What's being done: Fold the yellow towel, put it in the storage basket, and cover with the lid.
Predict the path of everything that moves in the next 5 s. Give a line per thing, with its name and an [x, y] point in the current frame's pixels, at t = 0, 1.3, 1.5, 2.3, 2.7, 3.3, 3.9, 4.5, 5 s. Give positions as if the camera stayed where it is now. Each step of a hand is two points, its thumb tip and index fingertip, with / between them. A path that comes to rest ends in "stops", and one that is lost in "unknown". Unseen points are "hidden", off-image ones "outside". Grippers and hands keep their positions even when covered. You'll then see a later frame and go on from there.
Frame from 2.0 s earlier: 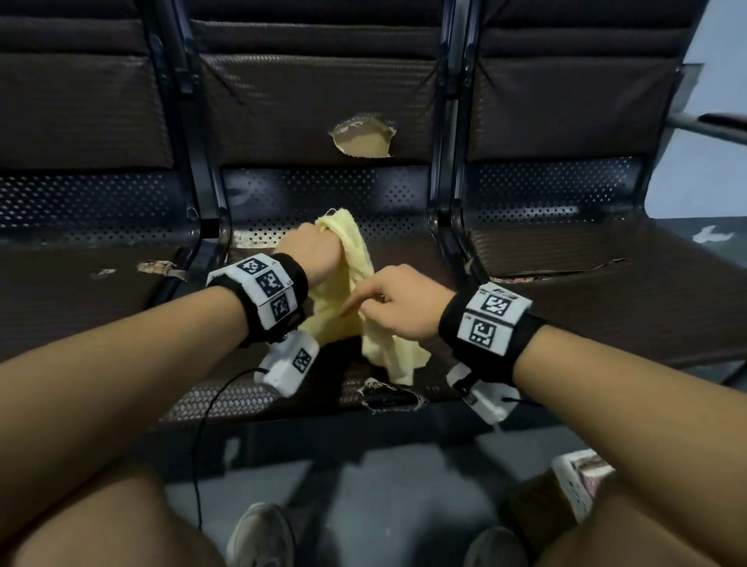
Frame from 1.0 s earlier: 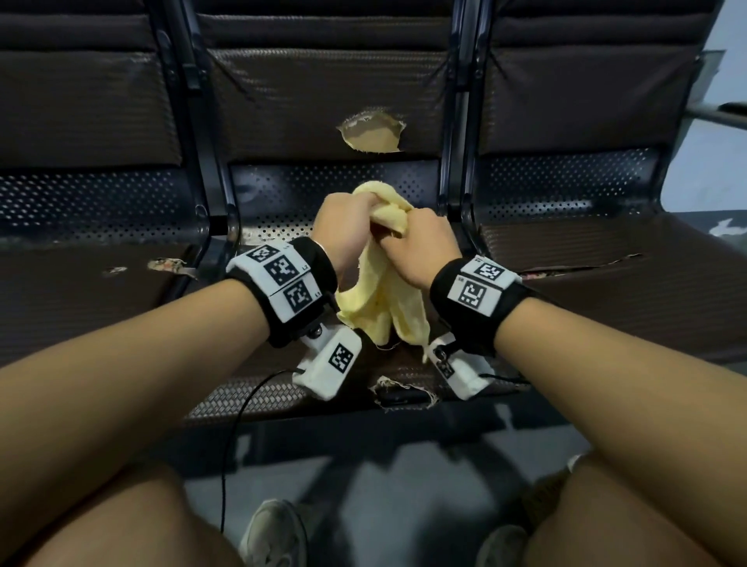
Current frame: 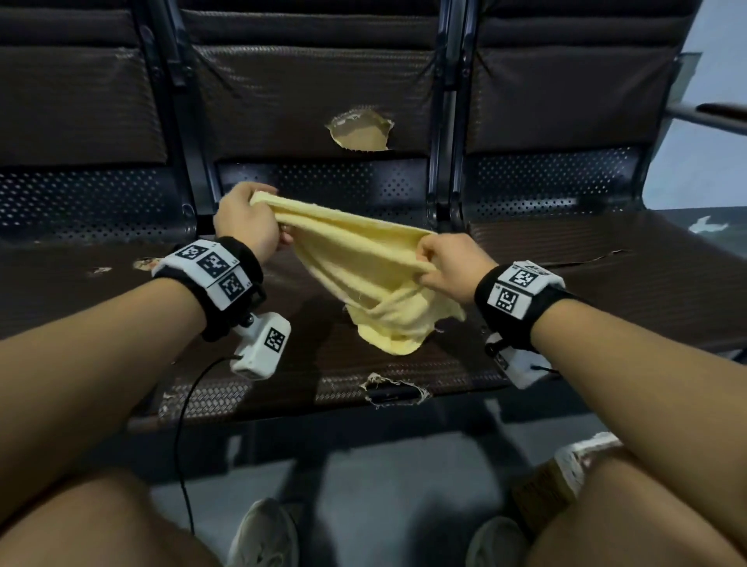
yellow towel: [371, 269] [363, 272] [362, 293] [345, 286] [361, 282] [373, 239] [372, 231] [392, 242] [374, 232]
left hand: [252, 215]/[278, 193] [268, 184]/[284, 194] [336, 214]/[331, 223] [305, 181]/[301, 216] [290, 200]/[261, 227] [236, 127]/[240, 162] [304, 69]/[312, 110] [350, 164]/[353, 108] [348, 106]/[350, 129]
right hand: [415, 274]/[423, 265] [436, 235]/[428, 239] [420, 254]/[403, 263] [354, 245]/[371, 273] [392, 269]/[414, 268] [433, 195]/[458, 218] [424, 120]/[419, 145] [420, 164]/[379, 153] [419, 147]/[428, 149]

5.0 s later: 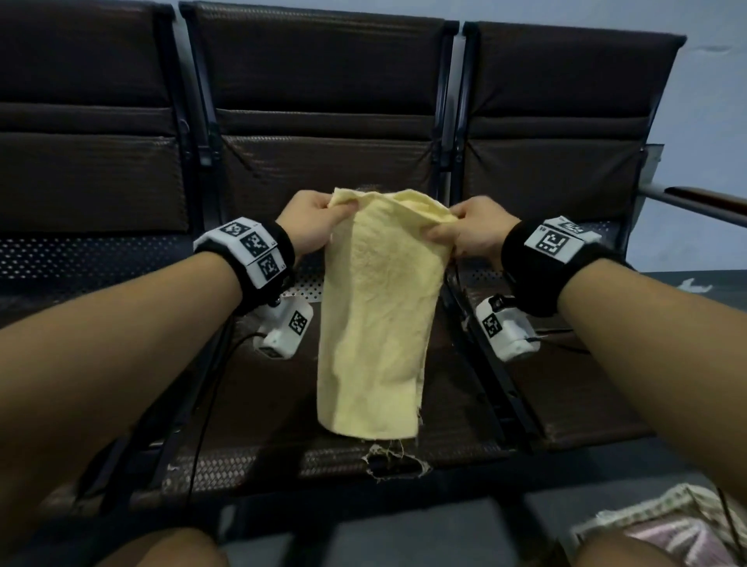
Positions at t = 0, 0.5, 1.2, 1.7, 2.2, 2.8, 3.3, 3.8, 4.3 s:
yellow towel: [378, 310] [380, 275] [379, 370] [376, 370] [382, 373] [379, 382] [403, 338] [642, 443] outside
left hand: [357, 204]/[358, 221] [350, 262]/[346, 262] [344, 333]/[344, 338] [361, 389]/[359, 363] [345, 367]/[339, 375] [348, 408]/[362, 365] [393, 306]/[382, 306] [658, 417]/[637, 414] outside
right hand: [419, 238]/[427, 239] [421, 260]/[420, 270] [404, 336]/[407, 347] [390, 395]/[392, 373] [415, 359]/[414, 369] [384, 386]/[389, 363] [406, 345]/[407, 333] [656, 437]/[648, 432] outside

